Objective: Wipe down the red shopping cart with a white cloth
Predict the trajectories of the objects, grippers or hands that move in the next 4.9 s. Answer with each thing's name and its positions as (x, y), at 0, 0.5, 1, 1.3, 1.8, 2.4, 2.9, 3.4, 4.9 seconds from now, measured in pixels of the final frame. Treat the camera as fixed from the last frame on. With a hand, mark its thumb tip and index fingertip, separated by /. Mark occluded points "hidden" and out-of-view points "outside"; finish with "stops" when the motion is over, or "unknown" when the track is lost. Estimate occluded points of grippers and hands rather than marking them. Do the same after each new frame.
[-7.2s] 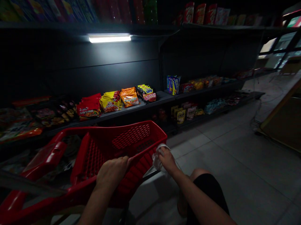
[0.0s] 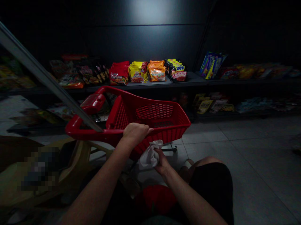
red shopping cart: (139, 124) (141, 123) (139, 125) (139, 125) (137, 125) (142, 124) (142, 123) (144, 129) (155, 147)
white cloth: (150, 156) (157, 153) (159, 162) (164, 142) (174, 128) (151, 138) (174, 143) (140, 167) (127, 126)
left hand: (153, 129)/(145, 131) (153, 131)/(146, 132) (151, 131)/(144, 132) (152, 131)/(145, 132) (149, 131)/(143, 134) (147, 134)/(142, 136) (140, 130)/(134, 133) (121, 121)/(111, 109) (127, 130)/(127, 125)
right hand: (152, 149)/(152, 146) (156, 154)/(156, 147) (160, 157)/(159, 155) (164, 147)/(163, 139) (179, 131)/(176, 124) (156, 138)/(152, 132) (180, 144)/(182, 145) (145, 173)/(146, 169) (128, 123)/(130, 119)

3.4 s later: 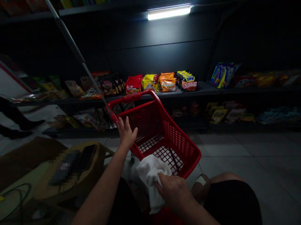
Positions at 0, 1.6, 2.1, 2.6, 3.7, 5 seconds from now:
red shopping cart: (156, 137) (168, 156) (171, 153) (174, 146) (173, 141) (174, 142)
white cloth: (152, 176) (141, 134) (148, 136) hidden hidden (155, 157)
left hand: (135, 128)/(128, 117) (141, 138)/(140, 133) (147, 132)/(143, 125) (152, 130)/(149, 123) (153, 127)/(149, 120) (151, 130)/(147, 122)
right hand: (158, 183)/(159, 179) (142, 131)/(143, 127) (147, 132)/(146, 128) unknown

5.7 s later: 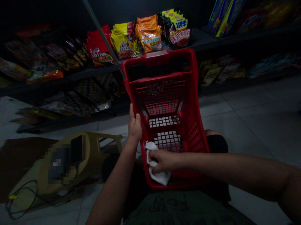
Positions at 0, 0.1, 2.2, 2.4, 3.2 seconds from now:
red shopping cart: (166, 121) (166, 120) (163, 125) stops
white cloth: (152, 151) (152, 152) (144, 121) hidden hidden
left hand: (138, 113)/(132, 104) (138, 114)/(132, 104) (135, 118)/(128, 107) (134, 117)/(127, 107) (132, 118)/(125, 109)

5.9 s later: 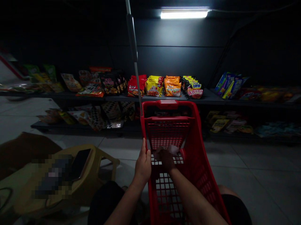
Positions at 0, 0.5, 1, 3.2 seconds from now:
white cloth: hidden (163, 138) (157, 137) (162, 126)

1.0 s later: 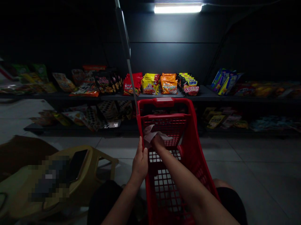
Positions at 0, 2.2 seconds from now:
white cloth: (154, 135) (158, 124)
right hand: (152, 140)/(151, 136) (151, 125)/(151, 121)

